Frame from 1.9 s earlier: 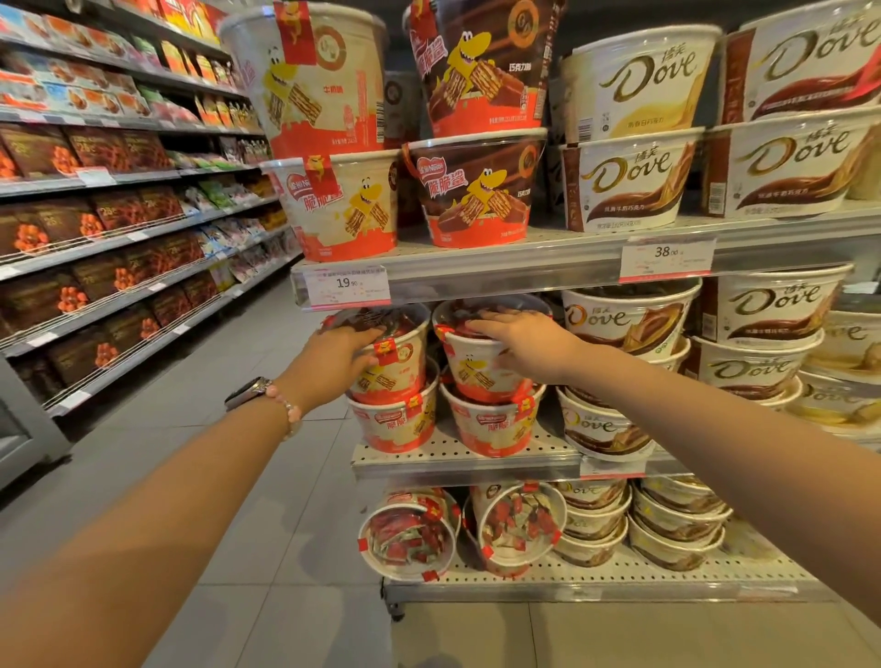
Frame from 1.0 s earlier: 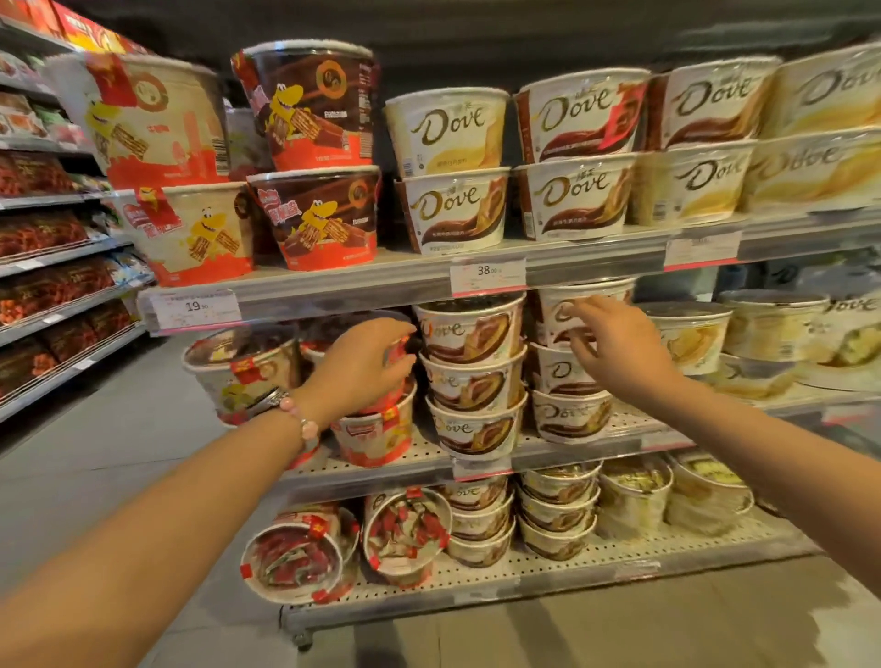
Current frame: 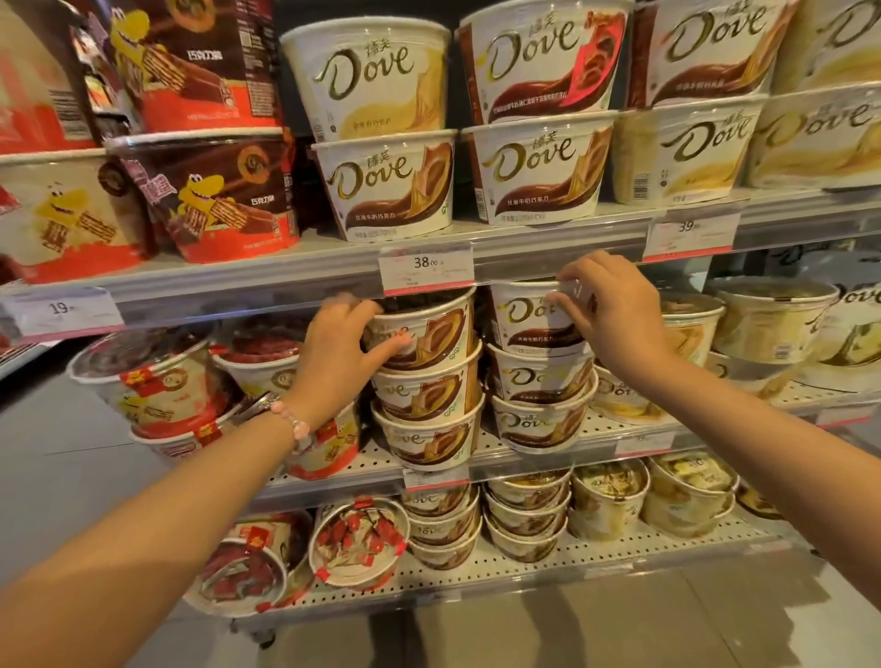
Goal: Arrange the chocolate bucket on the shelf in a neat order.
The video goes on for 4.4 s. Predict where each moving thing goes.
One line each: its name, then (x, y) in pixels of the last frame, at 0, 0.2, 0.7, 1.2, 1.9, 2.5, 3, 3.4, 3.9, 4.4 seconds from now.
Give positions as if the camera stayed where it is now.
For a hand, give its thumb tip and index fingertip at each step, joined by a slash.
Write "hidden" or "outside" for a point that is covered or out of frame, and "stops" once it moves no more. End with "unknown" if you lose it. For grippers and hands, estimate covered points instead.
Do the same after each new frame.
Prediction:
cream and red Nestle wafer tub: (241, 572) (241, 572) (241, 572) (241, 572) (241, 572) (241, 572) (251, 562) (237, 548) (248, 549) (247, 553)
cream and red Nestle wafer tub: (358, 543) (358, 543) (358, 543) (358, 543) (358, 543) (358, 543) (352, 534) (336, 533) stops
white and brown Dove tub: (537, 314) (535, 314) (539, 312) (537, 311) (570, 313) stops
left hand: (408, 338)/(382, 321) (415, 336)/(387, 320) (415, 354)/(389, 316) (415, 353)/(389, 316) (273, 464)/(259, 434) (211, 587)/(165, 562) (235, 571)/(231, 560) (207, 548)/(208, 547) (218, 549)/(221, 571) (244, 564)/(234, 529)
right hand: (551, 296)/(564, 278) (538, 293)/(550, 281) (562, 320)/(547, 274) (564, 319)/(550, 275) (370, 454)/(383, 432) (370, 547)/(379, 499) (366, 511)/(388, 491) (364, 502)/(377, 510) (375, 485)/(386, 500) (377, 514)/(386, 510)

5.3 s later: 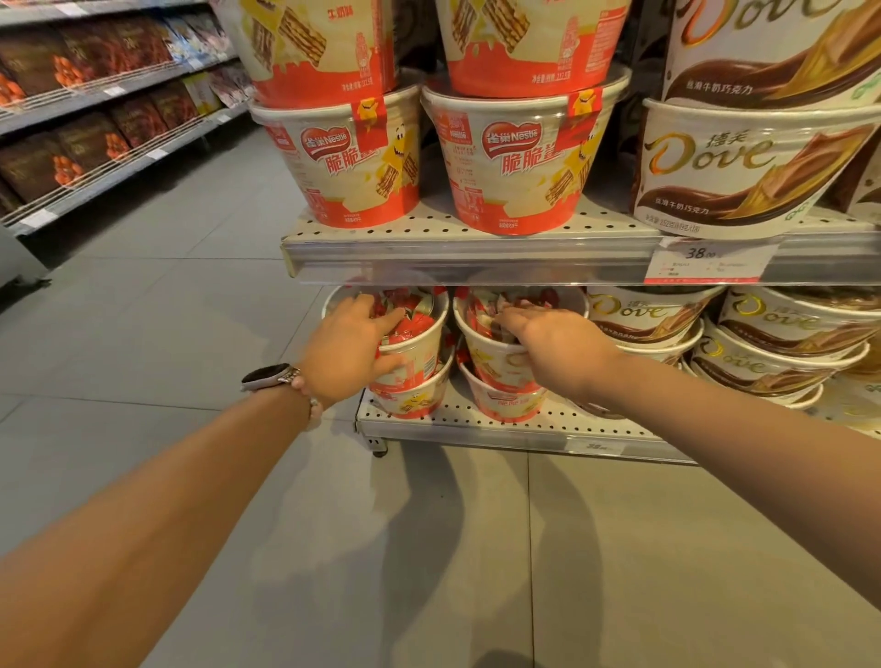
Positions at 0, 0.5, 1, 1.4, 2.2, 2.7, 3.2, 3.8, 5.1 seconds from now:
cream and red Nestle wafer tub: (395, 335) (392, 336) (400, 334) (398, 335) (398, 333) (465, 209) hidden hidden hidden
cream and red Nestle wafer tub: (512, 336) (508, 338) (512, 335) (513, 336) (514, 336) (621, 207) hidden hidden hidden
left hand: (407, 356)/(404, 303) (362, 355)/(388, 307) (405, 348)/(405, 304) (393, 361)/(408, 305) (400, 362)/(411, 318) (580, 203)/(612, 165) unknown
right hand: (532, 347)/(496, 308) (485, 343)/(497, 301) (542, 337)/(503, 291) (514, 352)/(501, 309) (513, 359)/(498, 311) (661, 145)/(654, 173) unknown

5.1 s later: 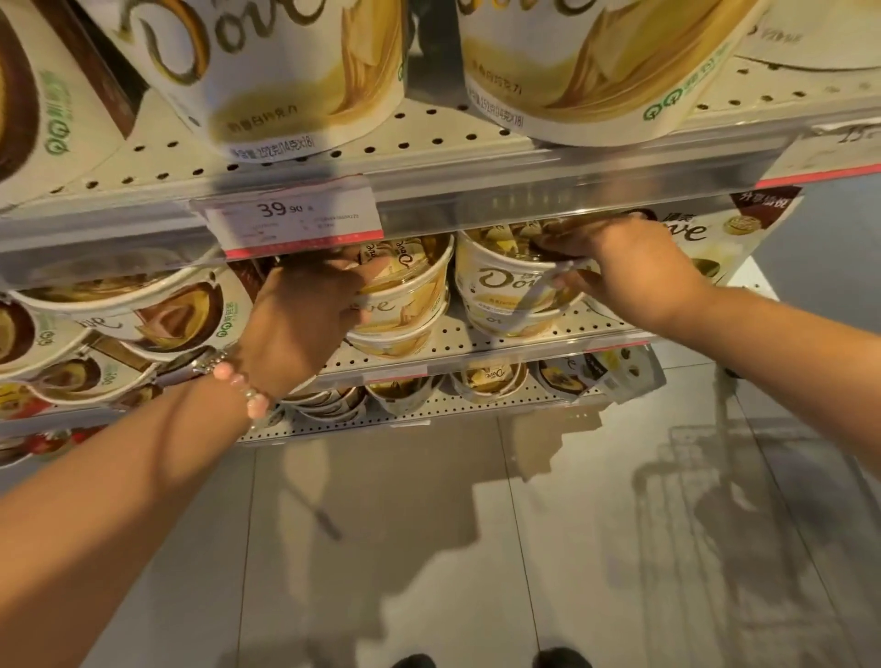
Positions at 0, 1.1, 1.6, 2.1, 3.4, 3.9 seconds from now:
white and yellow Dove tub: (392, 280) (393, 288) (389, 276) (379, 279) (368, 274) (368, 274)
white and yellow Dove tub: (520, 269) (511, 278) (509, 267) (512, 254) (540, 267) (535, 264)
white and yellow Dove pouch: (702, 248) (702, 248) (702, 248) (702, 248) (660, 256) (646, 246)
white and yellow Dove pouch: hidden hidden hidden hidden (769, 297) (760, 247)
left hand: (363, 295)/(376, 255) (358, 330)/(371, 286) (400, 299)/(392, 263) (383, 308)/(389, 264) (600, 249)/(599, 201) (660, 186)/(633, 167)
right hand: (553, 273)/(531, 231) (543, 285)/(524, 247) (497, 266)/(500, 238) (533, 299)/(521, 235) (799, 224)/(760, 176) (807, 186)/(811, 139)

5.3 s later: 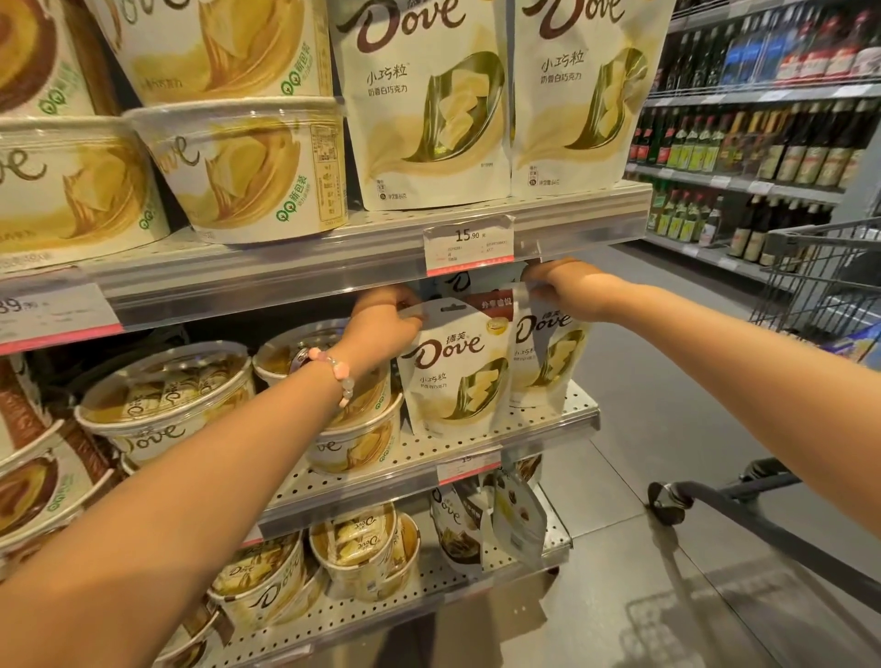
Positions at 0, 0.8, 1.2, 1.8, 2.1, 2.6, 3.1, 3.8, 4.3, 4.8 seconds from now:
white and yellow Dove pouch: (461, 365) (460, 365) (454, 401) stops
white and yellow Dove tub: (257, 581) (257, 581) (257, 581) (257, 581) (257, 581) (262, 570) (262, 561) (274, 558) stops
white and yellow Dove tub: (355, 547) (355, 547) (355, 547) (355, 547) (355, 547) (357, 546) (358, 539) (378, 528) (369, 535) (369, 528)
left hand: (423, 311)/(423, 301) (413, 325)/(408, 299) (358, 387)/(358, 342) (193, 620)/(183, 609) (225, 651)/(220, 652) (282, 586)/(273, 551) (288, 567)/(280, 560) (286, 577)/(288, 542) (278, 565)/(288, 536) (268, 574)/(284, 543)
right hand: (540, 290)/(523, 284) (517, 301)/(512, 276) (493, 319)/(495, 283) (345, 563)/(347, 567) (378, 562)/(370, 551) (386, 512)/(392, 507) (394, 509)/(392, 522) (397, 532)/(412, 503) (397, 541)/(402, 517) (365, 554)/(352, 524)

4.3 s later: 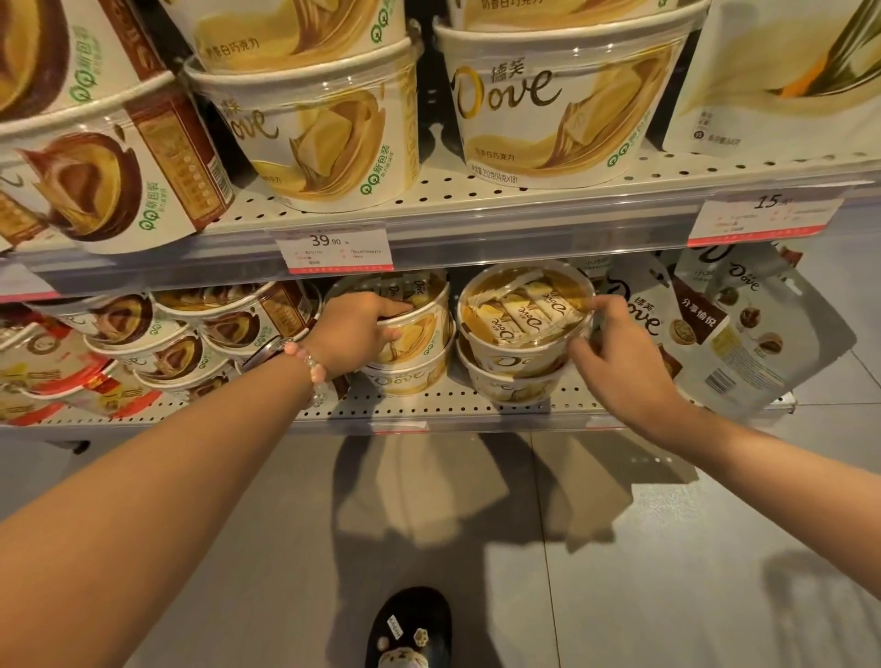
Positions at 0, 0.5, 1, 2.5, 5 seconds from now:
white and brown Dove pouch: (641, 317) (641, 317) (641, 317) (638, 325) (602, 349)
white and brown Dove pouch: (750, 331) (750, 331) (750, 331) (776, 340) hidden
left hand: (400, 327)/(413, 299) (389, 334)/(408, 306) (419, 331)/(419, 307) (661, 278)/(652, 286) unknown
right hand: (568, 330)/(577, 302) (514, 339)/(498, 302) (530, 340)/(519, 298) (826, 286)/(787, 266) unknown

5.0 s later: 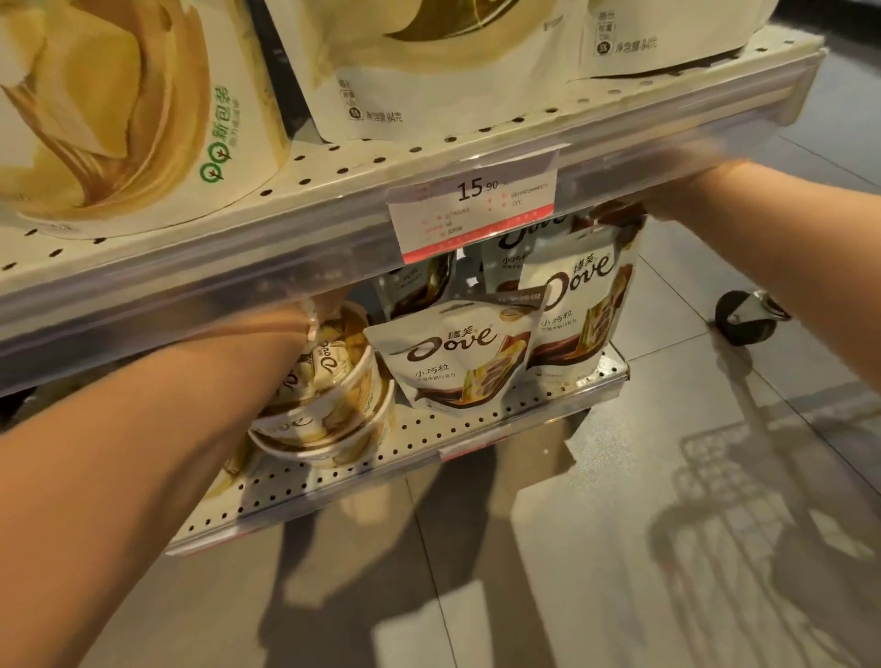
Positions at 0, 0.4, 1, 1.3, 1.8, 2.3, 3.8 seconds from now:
white and brown Dove pouch: (454, 355) (454, 355) (456, 341) (456, 334) stops

